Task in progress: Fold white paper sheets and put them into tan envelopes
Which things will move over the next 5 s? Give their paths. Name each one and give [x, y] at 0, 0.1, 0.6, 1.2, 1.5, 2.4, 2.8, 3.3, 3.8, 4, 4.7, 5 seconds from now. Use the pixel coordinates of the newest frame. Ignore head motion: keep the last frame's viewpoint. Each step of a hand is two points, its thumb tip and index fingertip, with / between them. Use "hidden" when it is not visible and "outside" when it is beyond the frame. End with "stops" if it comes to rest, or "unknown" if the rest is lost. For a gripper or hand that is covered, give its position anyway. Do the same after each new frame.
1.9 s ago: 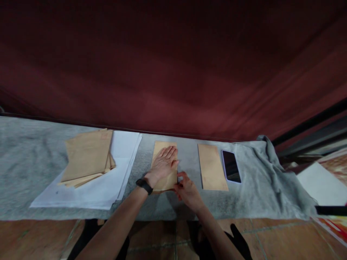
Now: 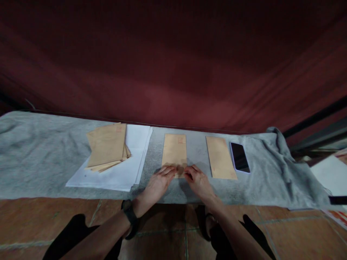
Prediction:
left hand: [172, 177]/[178, 172] [170, 179]/[179, 174] [171, 193]/[177, 176] [170, 197]/[169, 176] [167, 198]/[168, 177] [176, 184]/[181, 168] [184, 186]/[184, 172] [185, 186]/[183, 171] [173, 188]/[172, 170] [173, 185]/[172, 168] [181, 156]/[182, 145] [181, 149]/[182, 139]
right hand: [187, 174]/[183, 174] [185, 176]/[180, 174] [176, 189]/[176, 174] [176, 190]/[183, 175] [178, 189]/[182, 174] [175, 175]/[176, 163] [173, 151]/[174, 143] [176, 154]/[177, 145] [181, 185]/[182, 169] [178, 191]/[177, 175] stops

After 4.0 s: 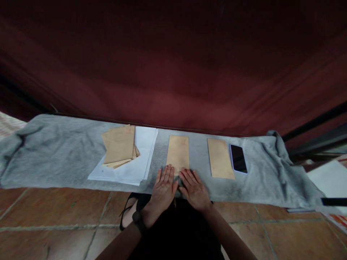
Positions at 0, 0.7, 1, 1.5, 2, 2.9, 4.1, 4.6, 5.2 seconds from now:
tan envelope: [178, 155] [178, 155] [178, 155] [178, 155] [178, 154] [179, 155] [178, 155] [189, 149] [184, 159]
left hand: [176, 181]/[176, 166] [184, 155]/[185, 146] [184, 149]/[185, 140] [187, 157]/[192, 152] [188, 170]/[193, 163] [181, 186]/[185, 171] [171, 174]/[170, 162] [186, 167]/[181, 159] [175, 175]/[173, 162]
right hand: [181, 187]/[180, 173] [179, 188]/[179, 173] [179, 187]/[178, 173] [179, 187]/[178, 173] [180, 187]/[179, 175] [186, 187]/[182, 176] [181, 184]/[183, 172] [188, 170]/[184, 170] [186, 182]/[182, 182]

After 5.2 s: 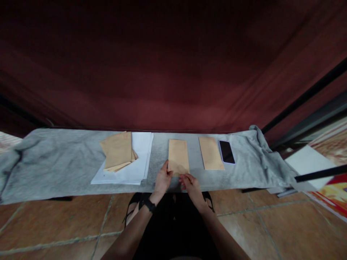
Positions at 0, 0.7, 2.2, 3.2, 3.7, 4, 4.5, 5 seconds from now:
tan envelope: [178, 157] [178, 157] [178, 155] [177, 157] [178, 158] [178, 158] [182, 158] [208, 149]
left hand: [172, 172]/[169, 162] [187, 155]/[188, 147] [183, 185]/[188, 175] [184, 193]/[185, 179] [170, 181]/[172, 174] unknown
right hand: [182, 176]/[179, 177] [181, 183]/[179, 172] [186, 174]/[181, 166] [182, 170]/[181, 159] [189, 182]/[187, 173] [187, 176]/[189, 174] [189, 173]/[191, 176] [206, 164]/[207, 168]

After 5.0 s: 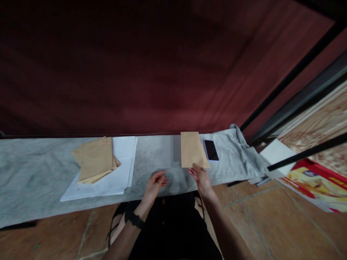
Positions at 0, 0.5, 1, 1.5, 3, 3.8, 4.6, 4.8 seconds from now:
white paper sheet: hidden hidden hidden hidden [145, 174] [165, 165] stops
left hand: [166, 175]/[165, 174] [166, 178]/[164, 177] [164, 179]/[164, 178] [128, 185]/[123, 181] [170, 191]/[174, 187] [162, 176]/[159, 166] [151, 169]/[147, 160] [147, 166]/[145, 159]
right hand: [193, 165]/[194, 168] [200, 165]/[200, 168] [201, 165]/[200, 169] [201, 166]/[199, 171] [168, 172]/[168, 172] [181, 166]/[182, 160] [174, 170]/[177, 160] [179, 165]/[180, 157]

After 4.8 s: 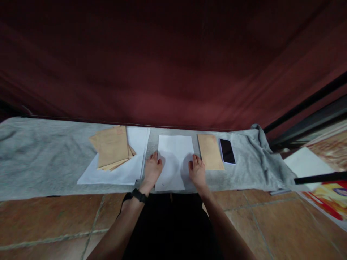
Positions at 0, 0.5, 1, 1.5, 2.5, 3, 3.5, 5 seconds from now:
white paper sheet: [176, 161] [176, 161] [176, 159] [177, 162] [175, 151] [174, 156] [174, 162] [174, 160]
left hand: [158, 160]/[157, 152] [171, 150]/[171, 142] [158, 151]/[157, 146] [163, 161]/[161, 157] [155, 147]/[154, 146] [154, 170]/[160, 170] [163, 177]/[170, 168] [175, 174]/[178, 165]
right hand: [191, 163]/[193, 155] [175, 150]/[176, 143] [189, 152]/[191, 146] [192, 160]/[193, 154] [199, 149]/[197, 148] [196, 168]/[190, 166] [188, 172]/[182, 166] [173, 158]/[172, 151]

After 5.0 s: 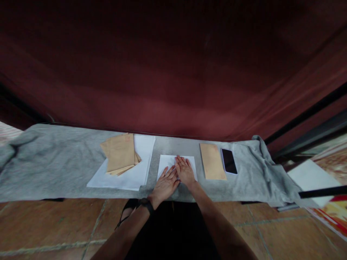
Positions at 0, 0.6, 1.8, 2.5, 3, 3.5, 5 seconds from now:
left hand: [178, 181]/[181, 172] [172, 179]/[168, 167] [167, 173]/[163, 163] [181, 173]/[178, 162] [178, 164]/[175, 155] [164, 170]/[159, 161] unknown
right hand: [176, 166]/[175, 159] [185, 171]/[189, 162] [180, 175]/[183, 165] [187, 184]/[190, 172] [187, 183]/[190, 172] [187, 183]/[190, 172] [182, 187]/[183, 175]

